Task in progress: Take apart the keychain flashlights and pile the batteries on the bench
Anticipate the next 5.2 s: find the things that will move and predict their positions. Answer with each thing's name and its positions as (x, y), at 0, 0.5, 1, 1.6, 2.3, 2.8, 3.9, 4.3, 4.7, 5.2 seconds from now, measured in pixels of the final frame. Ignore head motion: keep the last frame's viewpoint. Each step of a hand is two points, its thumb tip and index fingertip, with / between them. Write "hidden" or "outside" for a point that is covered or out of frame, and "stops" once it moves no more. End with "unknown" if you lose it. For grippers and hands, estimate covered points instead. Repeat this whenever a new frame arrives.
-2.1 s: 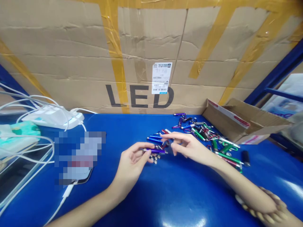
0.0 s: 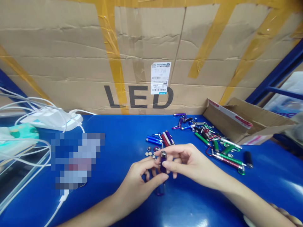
purple keychain flashlight: (163, 164) (162, 160) (157, 154) (155, 150) (155, 151) (151, 161) (157, 163) (159, 166) (149, 160) (151, 162)
purple carabiner clip: (160, 189) (169, 171) (177, 154) (171, 147) (175, 151) (171, 154) (170, 158) (173, 163) (169, 149) (166, 162)
left hand: (166, 172)/(167, 176) (155, 166)/(157, 153) (148, 154)/(154, 152) (144, 150)/(151, 146) (147, 153)/(151, 147) (154, 161)/(160, 158) (155, 165)/(165, 161) (158, 167)/(169, 166) (155, 161)/(160, 161) (152, 162)/(161, 160)
right hand: (162, 164)/(153, 156) (161, 151)/(150, 146) (164, 155)/(158, 151) (174, 145)/(174, 147) (168, 155)/(161, 147) (164, 156)/(158, 152) (160, 165)/(176, 171) (164, 167)/(178, 175) (165, 154)/(163, 154) (162, 169)/(164, 167)

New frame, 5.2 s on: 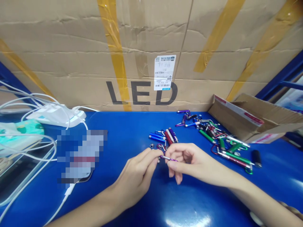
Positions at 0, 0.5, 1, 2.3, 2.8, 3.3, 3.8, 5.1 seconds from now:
purple keychain flashlight: (155, 160) (149, 157) (153, 154) (155, 158) (156, 155) (157, 157) (157, 155) (155, 168)
purple carabiner clip: (170, 160) (160, 149) (162, 150) (164, 153) (161, 150) (161, 153) (160, 148) (162, 146)
left hand: (156, 160)/(165, 157) (154, 155)/(159, 144) (152, 154)/(160, 144) (152, 158)/(167, 148) (153, 156)/(162, 142) (154, 157)/(165, 145) (155, 155)/(163, 140) (162, 169)/(169, 149)
right hand: (167, 167)/(168, 164) (166, 154)/(161, 153) (166, 156)/(158, 148) (162, 160)/(157, 162) (163, 160)/(154, 151) (163, 161)/(159, 163) (163, 155)/(154, 154) (163, 146)/(166, 162)

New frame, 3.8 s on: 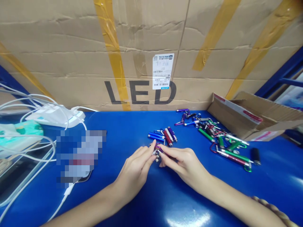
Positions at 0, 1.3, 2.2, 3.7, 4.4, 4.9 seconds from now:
purple keychain flashlight: (155, 154) (153, 167) (146, 164) (144, 150) (145, 149) (153, 163)
purple carabiner clip: (159, 148) (160, 145) (170, 137) (180, 136) stops
flashlight end cap with ring: hidden hidden (158, 157) (174, 145) (176, 147) (176, 142)
left hand: (153, 155)/(161, 139) (160, 168)/(167, 148) (162, 161)/(159, 149) (152, 151)/(152, 149) (151, 152)/(153, 148) (155, 164)/(160, 161)
right hand: (161, 154)/(152, 153) (161, 145)/(164, 161) (171, 142)/(166, 138) (176, 145)/(175, 147) (179, 145)/(176, 145) (184, 137)/(180, 137)

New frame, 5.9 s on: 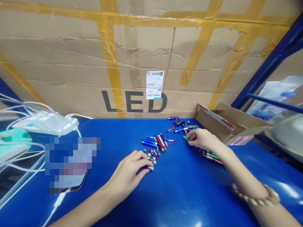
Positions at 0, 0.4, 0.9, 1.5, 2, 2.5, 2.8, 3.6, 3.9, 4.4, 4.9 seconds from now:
blue keychain flashlight: (180, 130) (180, 132) (178, 126) (147, 152) (145, 157) (146, 160) (141, 155) (140, 157) (140, 159) (144, 158) (144, 158)
blue carabiner clip: hidden hidden hidden (167, 150) (162, 155) (157, 157) (156, 153) (152, 153) stops
left hand: (148, 167)/(153, 167) (148, 167)/(156, 169) (150, 164)/(151, 149) (144, 154)/(148, 155) (147, 160)/(154, 154) (147, 161)/(151, 155) (144, 157)/(148, 151) (144, 156)/(149, 151) (145, 158)/(149, 153) (146, 159)/(151, 153) (147, 160)/(152, 154)
right hand: (190, 140)/(187, 137) (183, 133)/(176, 132) (177, 127)/(172, 123) (160, 153)/(156, 148) (159, 160)/(153, 156) (152, 161)/(147, 156) (154, 159)/(149, 148) (155, 160)/(148, 145) (155, 160)/(148, 143) (154, 161)/(147, 153) (155, 160)/(147, 147)

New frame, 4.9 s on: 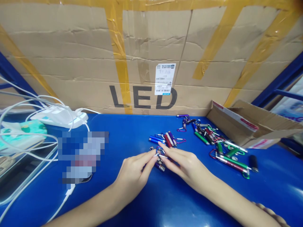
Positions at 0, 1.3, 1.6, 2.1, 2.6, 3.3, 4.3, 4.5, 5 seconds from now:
blue keychain flashlight: (153, 156) (153, 156) (154, 157) (154, 157) (154, 160) (150, 162) (143, 161) (143, 160) (150, 158)
left hand: (155, 158)/(161, 152) (154, 156)/(160, 152) (155, 157)/(162, 154) (156, 158)/(161, 153) (157, 160)/(161, 154) (153, 158)/(157, 155) (152, 153)/(156, 159) (152, 155)/(156, 158) (153, 156)/(161, 154)
right hand: (164, 159)/(155, 145) (162, 160)/(154, 146) (163, 162)/(153, 149) (163, 161)/(159, 163) (162, 159)/(155, 156) (158, 157)/(154, 147) (160, 156)/(153, 141) (162, 155)/(153, 142) (160, 160)/(158, 163)

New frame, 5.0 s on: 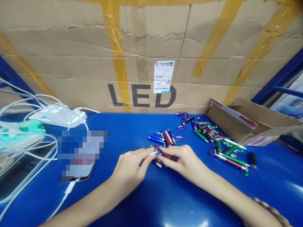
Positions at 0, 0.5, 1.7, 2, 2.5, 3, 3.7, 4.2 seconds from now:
blue keychain flashlight: (149, 156) (150, 155) (148, 164) (149, 167) (152, 158) (157, 155) (151, 159) (151, 157)
blue carabiner clip: (159, 150) (159, 150) (159, 143) (179, 127) (178, 132) stops
left hand: (152, 154)/(160, 152) (152, 154)/(158, 151) (159, 156)/(161, 173) (162, 163)/(165, 163) (157, 159)/(159, 156) (151, 158)/(155, 162) (159, 157)/(153, 158) (148, 159)/(156, 160)
right hand: (158, 158)/(157, 161) (159, 156)/(158, 163) (159, 143)/(160, 155) (177, 129)/(174, 132) (168, 143)/(165, 143) (160, 155)/(155, 152) (163, 151)/(153, 149) (158, 154)/(157, 163)

